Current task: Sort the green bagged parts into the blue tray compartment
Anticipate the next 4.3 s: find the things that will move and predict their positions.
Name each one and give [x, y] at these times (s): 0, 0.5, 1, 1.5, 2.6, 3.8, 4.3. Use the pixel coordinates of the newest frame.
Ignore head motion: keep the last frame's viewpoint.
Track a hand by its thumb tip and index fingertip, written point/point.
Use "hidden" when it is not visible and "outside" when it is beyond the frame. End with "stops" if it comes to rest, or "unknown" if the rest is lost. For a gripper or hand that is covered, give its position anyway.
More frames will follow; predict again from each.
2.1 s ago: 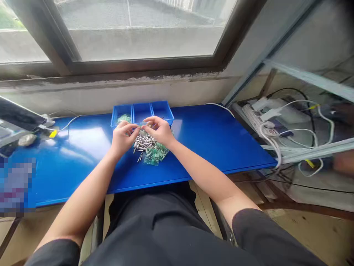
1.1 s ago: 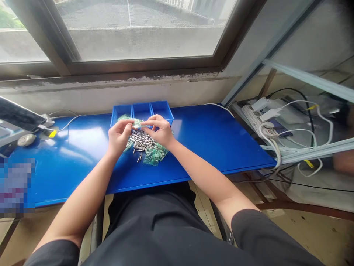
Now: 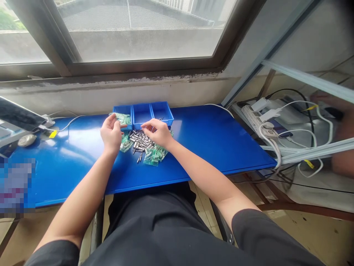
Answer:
small clear bag of green parts: [152, 157] [152, 157] [152, 157] [152, 157] [146, 130] [138, 122] [140, 122]
left hand: [119, 121]/[115, 112] [125, 124]/[127, 121] [131, 129]/[135, 127] [133, 130]/[137, 129] [138, 129]/[140, 130] [131, 126]/[133, 124] [134, 127]/[129, 125]
right hand: [143, 129]/[141, 128] [142, 131]/[141, 131] [142, 137]/[138, 137] [152, 163]/[142, 149] [147, 120]/[148, 116] [142, 126]/[143, 123] [144, 125]/[148, 124]

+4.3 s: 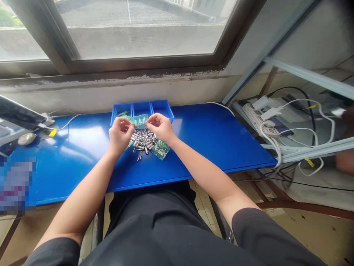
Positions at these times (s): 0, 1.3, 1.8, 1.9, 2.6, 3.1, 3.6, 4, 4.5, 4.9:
small clear bag of green parts: [140, 121] [139, 124] [140, 123] [140, 125] [139, 124] [139, 125] [139, 125] [139, 123] [139, 122] [141, 129]
left hand: [133, 126]/[129, 124] [133, 126]/[133, 125] [133, 126]/[133, 125] [133, 126]/[133, 125] [132, 126]/[133, 125] [132, 126]/[133, 125] [133, 126]/[133, 125] [131, 125]/[133, 123] [133, 126]/[131, 124] [135, 127]/[136, 130]
right hand: [143, 124]/[148, 124] [144, 123]/[144, 123] [145, 124]/[144, 124] [145, 124]/[145, 124] [145, 124]/[144, 124] [145, 124]/[145, 125] [145, 124]/[145, 125] [147, 117]/[145, 123] [143, 124]/[149, 123] [143, 124]/[147, 121]

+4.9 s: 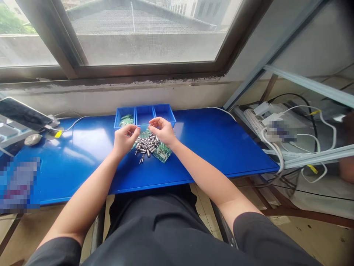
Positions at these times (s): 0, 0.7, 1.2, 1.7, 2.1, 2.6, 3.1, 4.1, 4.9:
small clear bag of green parts: [144, 132] [142, 130] [143, 120] [141, 126] [143, 127] [142, 121] [137, 121] [128, 121] [127, 119]
left hand: [139, 130]/[139, 132] [138, 128]/[139, 128] [139, 129]/[139, 129] [138, 129]/[133, 119] [137, 128]/[137, 127] [134, 129]/[137, 125] [133, 125]/[134, 123] [126, 125]/[129, 124] [133, 130]/[134, 126]
right hand: [147, 126]/[150, 124] [146, 127]/[147, 126] [146, 128]/[147, 127] [147, 126]/[150, 125] [148, 124]/[151, 121] [147, 125]/[150, 123] [148, 127]/[148, 126] [146, 132]/[145, 133] [147, 134]/[145, 135]

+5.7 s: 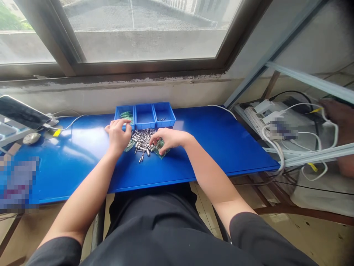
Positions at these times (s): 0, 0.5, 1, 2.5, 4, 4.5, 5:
small clear bag of green parts: [161, 147] [144, 131] [143, 130] [141, 117] [142, 124] [143, 122] [141, 124]
left hand: [127, 124]/[131, 123] [139, 128]/[141, 128] [137, 128]/[138, 129] [137, 128]/[139, 123] [134, 125]/[137, 124] [137, 127]/[135, 120] [136, 126]/[137, 125]
right hand: [162, 155]/[151, 147] [145, 135]/[146, 127] [145, 128]/[147, 124] [147, 124]/[148, 124] [147, 123]/[147, 124] [147, 124]/[148, 120] [146, 125]/[146, 124]

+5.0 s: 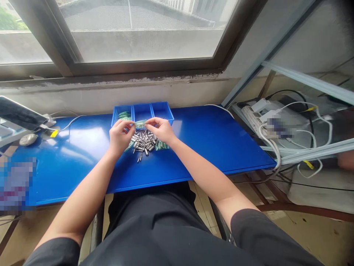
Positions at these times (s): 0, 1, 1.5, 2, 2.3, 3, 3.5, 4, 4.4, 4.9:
left hand: [134, 126]/[135, 125] [133, 127]/[135, 126] [133, 126]/[131, 120] [138, 129]/[139, 129] [133, 125]/[132, 125] [137, 128]/[134, 128] [139, 130]/[134, 118] [134, 126]/[134, 124] stops

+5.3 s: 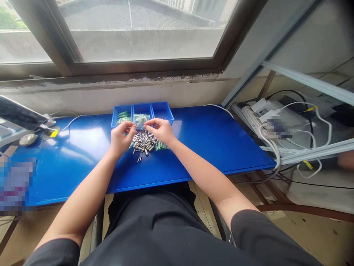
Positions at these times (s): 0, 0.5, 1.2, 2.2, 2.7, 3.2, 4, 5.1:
small clear bag of green parts: [141, 120] [140, 126] [142, 127] [136, 122] [124, 117] stops
small clear bag of green parts: hidden hidden hidden hidden hidden hidden [162, 137] [140, 127]
left hand: [135, 127]/[135, 127] [135, 128]/[133, 119] [135, 128]/[137, 126] [132, 125]/[132, 124] [128, 125]/[129, 125] [128, 127]/[128, 124] [127, 125]/[130, 123] [134, 127]/[135, 127]
right hand: [143, 126]/[144, 126] [144, 129]/[145, 130] [144, 124]/[145, 123] [146, 127]/[143, 125] [146, 138]/[142, 136] [151, 144]/[151, 137] [164, 135]/[156, 133] [144, 127]/[143, 122]

